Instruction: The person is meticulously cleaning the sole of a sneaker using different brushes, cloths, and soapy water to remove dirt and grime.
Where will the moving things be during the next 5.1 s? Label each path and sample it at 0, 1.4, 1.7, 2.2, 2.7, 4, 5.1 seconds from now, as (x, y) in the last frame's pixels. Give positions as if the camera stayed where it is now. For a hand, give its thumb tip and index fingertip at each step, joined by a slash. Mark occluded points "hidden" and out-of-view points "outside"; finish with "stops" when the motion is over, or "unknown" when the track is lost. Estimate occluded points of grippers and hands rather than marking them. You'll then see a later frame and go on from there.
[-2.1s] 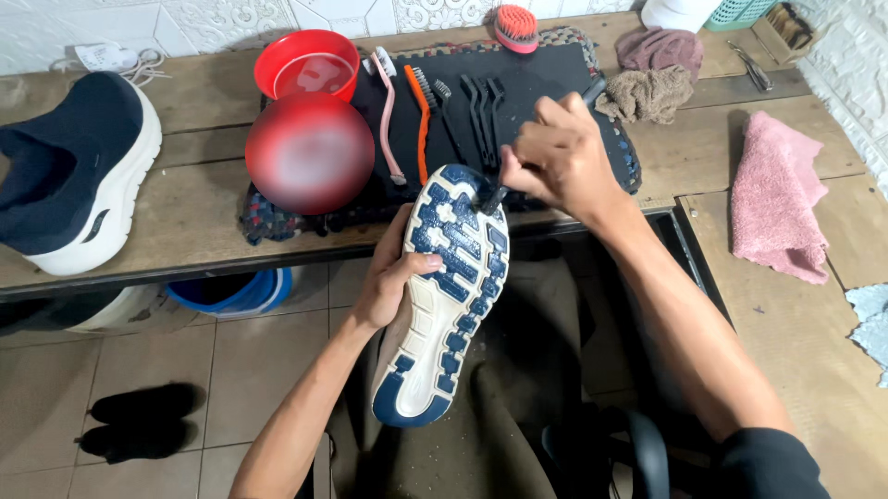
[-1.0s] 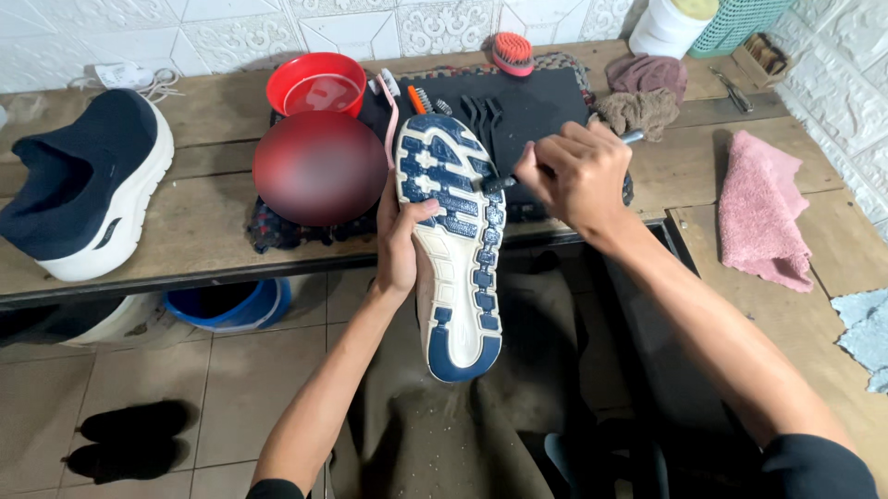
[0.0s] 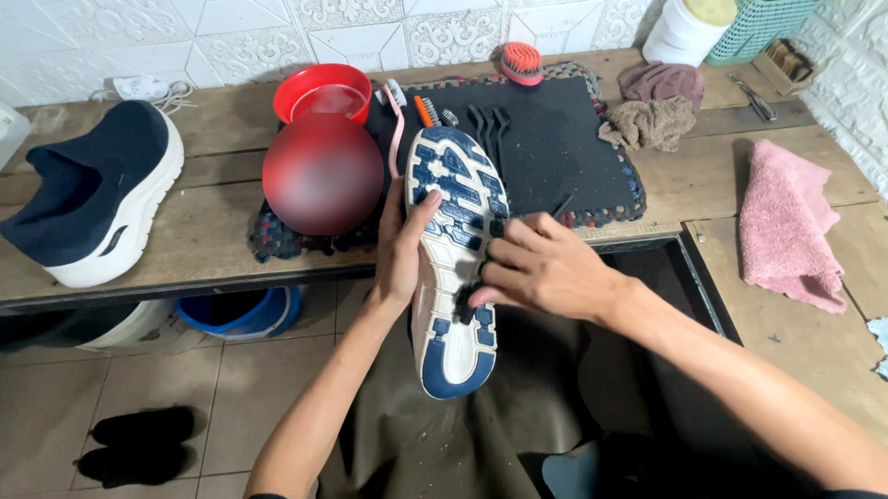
sneaker with navy and white sole: (454, 261) (450, 234) (465, 238) (449, 231) (454, 225) (464, 229) (472, 223)
small black cleaning brush: (468, 299) (469, 245) (470, 242) (471, 236) (462, 250) (460, 286) (484, 254)
left hand: (446, 198)/(438, 175) (436, 156)/(438, 149) (441, 162)/(444, 166) (427, 148)/(426, 149) (418, 147)/(414, 138) (435, 145)/(437, 139) (446, 154)/(442, 156)
right hand: (474, 277)/(509, 261) (504, 248)/(489, 247) (504, 247)/(485, 243) (513, 240)/(496, 237) (503, 257)/(485, 252) (496, 275)/(487, 268) (498, 263)/(510, 249)

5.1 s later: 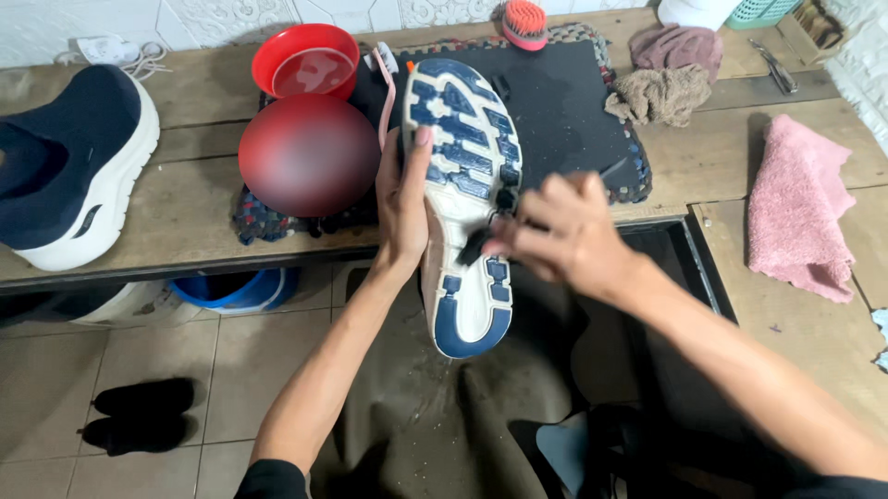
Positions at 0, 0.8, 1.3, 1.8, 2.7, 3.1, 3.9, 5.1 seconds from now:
sneaker with navy and white sole: (465, 211) (448, 228) (460, 254) (446, 238) (459, 234) (422, 220) (433, 226) (446, 233)
small black cleaning brush: (477, 244) (476, 236) (470, 267) (470, 242) (453, 239) (462, 259) (443, 279) (455, 307)
left hand: (436, 136)/(433, 136) (419, 169)/(406, 152) (452, 173)/(448, 189) (420, 160)/(420, 182) (418, 167)/(424, 172) (408, 157)/(410, 149) (390, 147)/(395, 140) (418, 153)/(427, 167)
right hand: (492, 253)/(505, 239) (496, 224)/(514, 216) (488, 263)/(506, 252) (488, 243)/(507, 243) (479, 242)/(496, 248) (479, 257)/(493, 258) (469, 271)/(487, 273) (470, 294)/(492, 276)

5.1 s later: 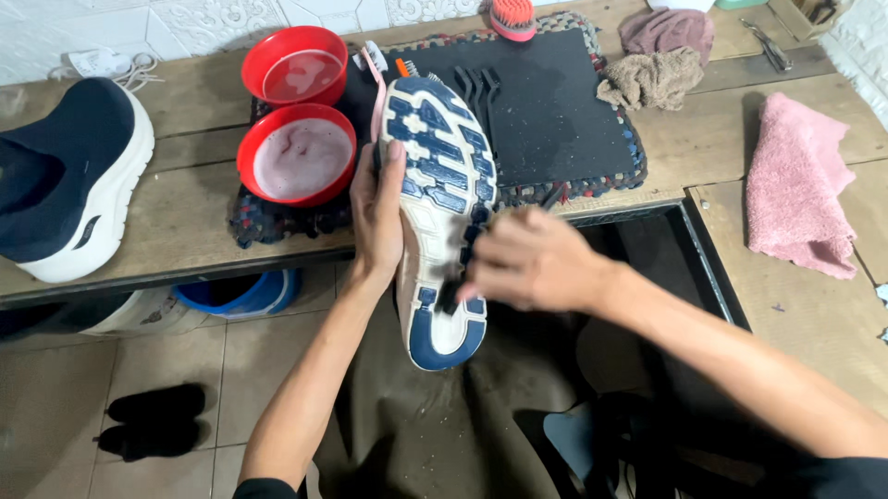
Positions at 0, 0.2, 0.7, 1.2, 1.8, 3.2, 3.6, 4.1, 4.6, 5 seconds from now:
sneaker with navy and white sole: (440, 222) (456, 237) (443, 235) (410, 219) (401, 218) (452, 259) (441, 256) (440, 252) (438, 247) (429, 237)
small black cleaning brush: (452, 295) (449, 347) (469, 227) (459, 237) (469, 222) (469, 272) (500, 197) (460, 222) (465, 216) (474, 199)
left hand: (408, 141)/(418, 156) (427, 156)/(430, 176) (414, 161)/(418, 183) (380, 185)/(337, 174) (354, 185)/(322, 157) (433, 183)/(432, 175) (423, 194)/(430, 189) (427, 206)/(413, 186) (399, 215)/(388, 190) (418, 208)/(384, 187)
right hand: (466, 282)/(488, 264) (464, 310)/(487, 290) (469, 254)/(500, 243) (468, 233)/(493, 232) (473, 228)/(498, 232) (483, 257)/(519, 237) (501, 210)/(536, 203) (478, 224)/(507, 225) (478, 220)/(505, 223) (488, 203)/(514, 209)

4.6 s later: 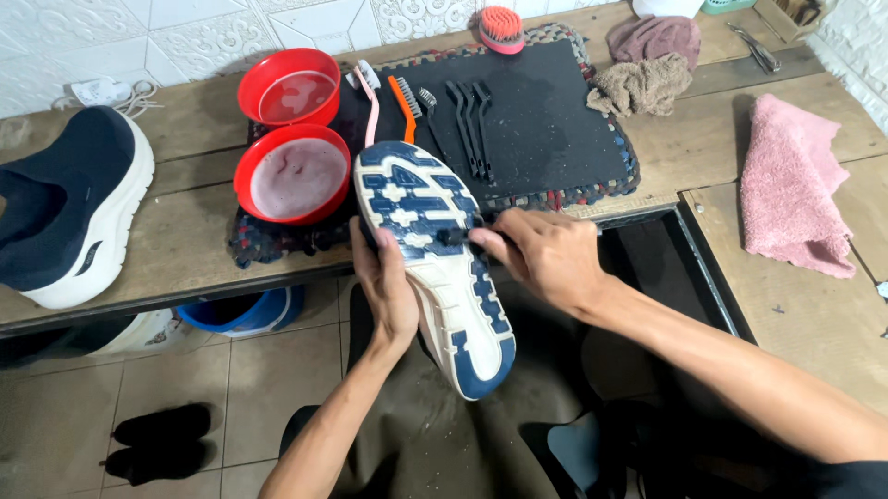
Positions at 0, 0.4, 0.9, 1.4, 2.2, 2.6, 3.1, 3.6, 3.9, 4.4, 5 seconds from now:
sneaker with navy and white sole: (434, 268) (426, 259) (432, 265) (467, 288) (453, 283) (468, 293) (432, 279) (439, 305) (434, 306) (434, 298) (425, 259)
small black cleaning brush: (459, 237) (468, 220) (474, 222) (445, 234) (472, 214) (452, 215) (487, 217) (481, 284) (471, 294) (471, 267) (446, 312)
left hand: (394, 238)/(384, 214) (413, 232)/(380, 211) (410, 230)/(402, 208) (441, 244)/(410, 214) (452, 245)/(413, 214) (457, 256)/(422, 222) (411, 239)/(403, 210) (430, 245)/(429, 220) (433, 250)/(429, 225) (423, 229)/(429, 221) (389, 204)/(392, 200)
right hand: (472, 240)/(499, 242) (481, 224)/(507, 228) (487, 222)/(512, 225) (472, 227)/(497, 232) (486, 213)/(509, 224) (475, 215)/(498, 226) (506, 206)/(531, 216) (492, 254)/(531, 234) (488, 265)/(524, 246) (475, 261)/(513, 241) (458, 281)/(498, 263)

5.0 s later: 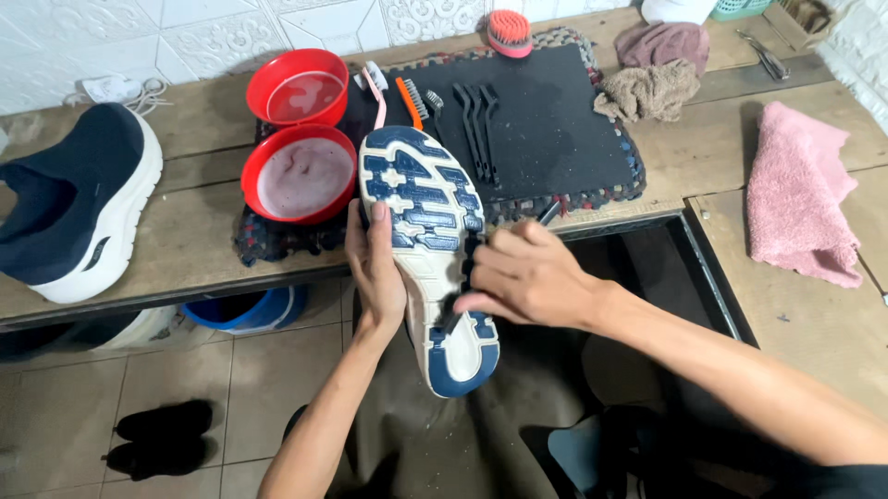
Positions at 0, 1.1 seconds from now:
small black cleaning brush: (450, 312) (453, 270)
right hand: (462, 281)/(502, 264) (467, 262)/(499, 253)

